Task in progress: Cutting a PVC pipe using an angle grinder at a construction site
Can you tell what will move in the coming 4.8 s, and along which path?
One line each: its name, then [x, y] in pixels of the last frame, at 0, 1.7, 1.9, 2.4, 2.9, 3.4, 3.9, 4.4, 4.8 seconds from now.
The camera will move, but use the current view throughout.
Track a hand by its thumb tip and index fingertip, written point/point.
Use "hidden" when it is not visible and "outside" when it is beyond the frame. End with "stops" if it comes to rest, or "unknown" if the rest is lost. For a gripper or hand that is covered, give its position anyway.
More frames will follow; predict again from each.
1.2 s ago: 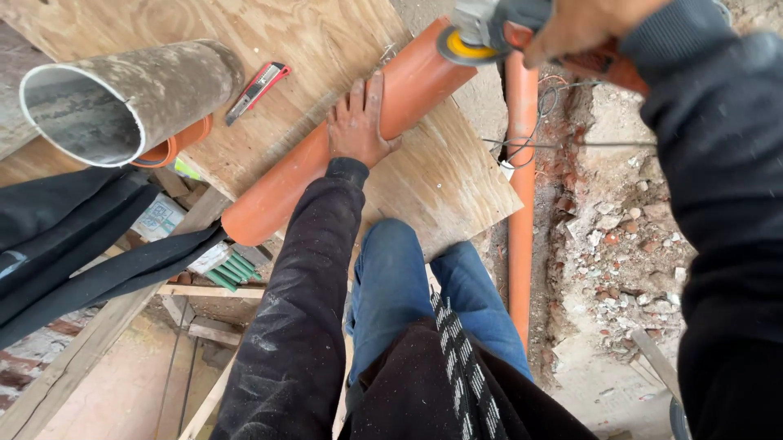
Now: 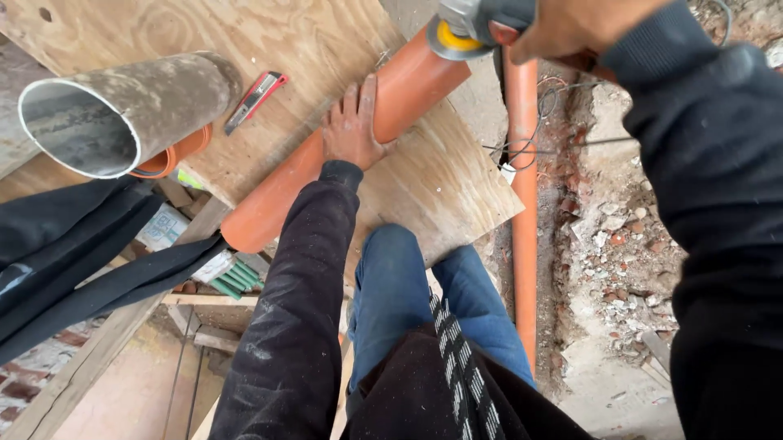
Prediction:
angle grinder with yellow disc: [520, 22] [541, 36] [563, 54] [536, 36] [515, 9] [548, 39] [544, 39] [544, 52] [544, 63]
right hand: [517, 57]/[555, 47] [534, 72]/[579, 50] [546, 90]/[588, 33] [519, 75]/[569, 27] [515, 41]/[542, 19] [524, 75]/[570, 24] [532, 76]/[566, 50] unknown

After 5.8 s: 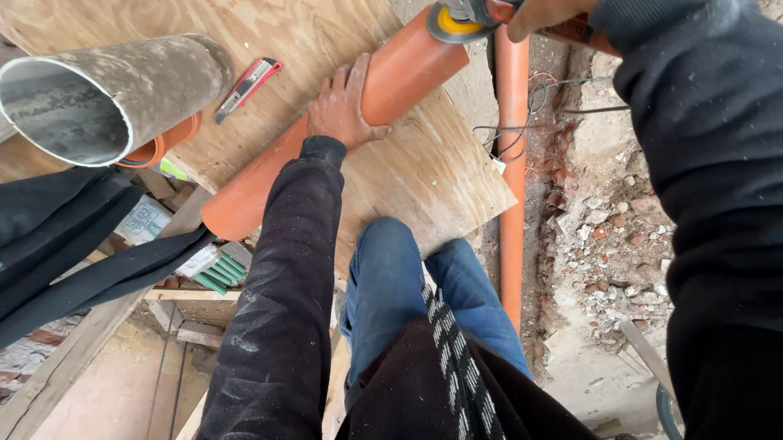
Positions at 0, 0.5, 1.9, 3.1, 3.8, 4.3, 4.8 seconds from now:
short orange PVC pipe: [334, 123] [335, 137] [334, 139] [334, 143] [337, 147] [339, 146] [342, 159]
angle grinder with yellow disc: [520, 15] [579, 76] [522, 13] [555, 60] [549, 61] [537, 6] [528, 5]
left hand: [387, 133]/[363, 56] [385, 142]/[367, 58] [401, 135]/[386, 72] [410, 137]/[392, 71] [408, 141]/[399, 80] [408, 141]/[401, 82] [405, 130]/[415, 102]
right hand: [512, 38]/[534, 29] [554, 110]/[599, 57] [524, 56]/[543, 38] [530, 97]/[581, 39] [537, 101]/[561, 48] [544, 50]/[547, 11] [538, 52]/[550, 15]

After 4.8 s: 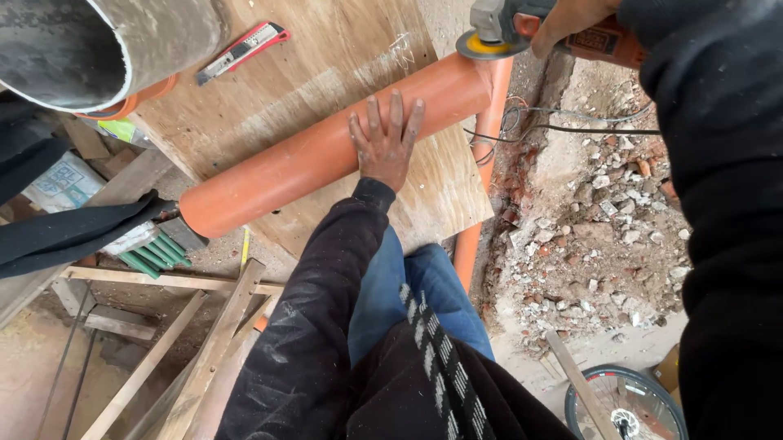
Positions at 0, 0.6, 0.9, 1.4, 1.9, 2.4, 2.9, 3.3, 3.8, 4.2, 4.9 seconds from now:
short orange PVC pipe: [335, 147] [335, 144] [337, 146] [336, 139] [336, 154] [341, 148] [339, 150] [340, 152] [344, 131] stops
angle grinder with yellow disc: [551, 29] [579, 96] [549, 28] [573, 99] [598, 101] [565, 86] [567, 80] [589, 146] [612, 114] [564, 68] [574, 77]
left hand: [402, 127]/[421, 102] [402, 124]/[418, 100] [408, 126]/[423, 106] [400, 127]/[421, 100] [408, 174]/[400, 103] [409, 158]/[408, 100] [407, 159]/[409, 107] [407, 161]/[409, 109] [401, 153]/[399, 84] [405, 147]/[403, 81] [402, 144]/[399, 76]
right hand: [553, 76]/[567, 43] [564, 130]/[574, 90] [552, 69]/[568, 35] [556, 139]/[589, 89] [577, 137]/[611, 91] [550, 118]/[576, 76] [551, 114]/[581, 79] [580, 176]/[589, 137] [588, 149]/[633, 106] [554, 105]/[587, 68] [559, 105]/[600, 76]

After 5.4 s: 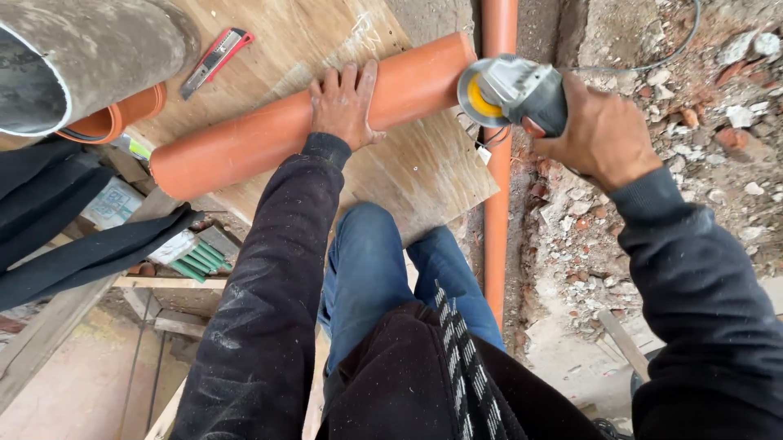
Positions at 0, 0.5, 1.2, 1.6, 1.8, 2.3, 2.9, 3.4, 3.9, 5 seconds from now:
short orange PVC pipe: [316, 119] [317, 116] [314, 107] [311, 101] [309, 79] [318, 88] [318, 82] stops
angle grinder with yellow disc: [543, 105] [540, 54] [540, 47] [549, 111] [562, 72] outside [578, 57] outside [576, 58] outside
left hand: [380, 139]/[369, 61] [379, 135]/[367, 57] [375, 133]/[365, 52] [376, 120]/[363, 40] [382, 104]/[361, 12] [396, 100]/[366, 22] [395, 102]/[369, 25] [394, 101]/[369, 24] [390, 102]/[366, 22] [393, 98]/[363, 20]
right hand: [532, 142]/[564, 73] [530, 89]/[565, 40] [520, 81]/[564, 36] [543, 148]/[568, 92] [546, 113]/[579, 59] [554, 23]/outside [565, 96]/[601, 48] [558, 35]/outside [560, 95]/[596, 53] [549, 13]/outside

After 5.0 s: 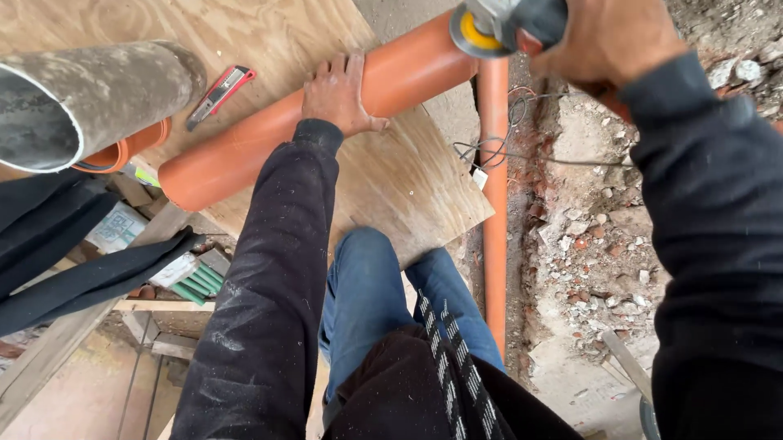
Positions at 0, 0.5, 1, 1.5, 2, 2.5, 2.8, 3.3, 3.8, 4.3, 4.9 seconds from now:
angle grinder with yellow disc: [542, 31] [548, 93] [526, 13] [551, 107] [567, 62] [541, 38] [543, 96] [540, 28] [548, 109] [537, 43] [545, 32]
left hand: [386, 128]/[356, 58] [385, 125]/[355, 57] [388, 120]/[353, 56] [385, 120]/[355, 51] [383, 145]/[368, 69] [381, 135]/[364, 55] stops
right hand: [528, 52]/[571, 13] [530, 126]/[574, 79] [520, 39]/[554, 20] [539, 143]/[567, 91] [550, 100]/[595, 46] [530, 82]/[574, 12] [532, 134]/[565, 78] [533, 66]/[573, 29] [533, 145]/[566, 76] [530, 74]/[571, 25] [539, 67]/[577, 13]

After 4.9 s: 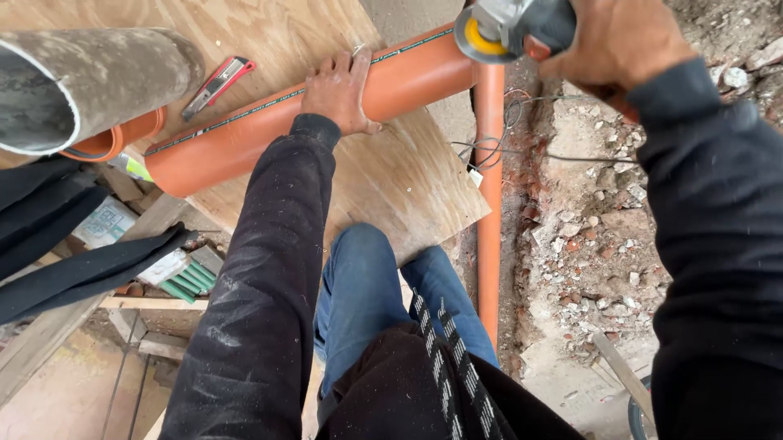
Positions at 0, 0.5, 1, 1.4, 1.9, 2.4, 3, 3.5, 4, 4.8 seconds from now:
short orange PVC pipe: [311, 110] [309, 113] [310, 112] [309, 112] [307, 106] [314, 127] [322, 130] stops
angle grinder with yellow disc: [544, 34] [552, 116] [553, 116] [554, 115] [540, 38] [561, 82] [542, 62] [540, 152] [545, 61] hidden
left hand: [377, 133]/[365, 53] [376, 133]/[363, 56] [377, 131]/[365, 53] [376, 131]/[363, 53] [378, 130]/[364, 50] [384, 146]/[371, 71] [385, 151]/[372, 78] [382, 150]/[370, 76] [380, 148]/[369, 70] [377, 147]/[366, 69]
right hand: [538, 68]/[576, 17] [542, 148]/[570, 98] unknown

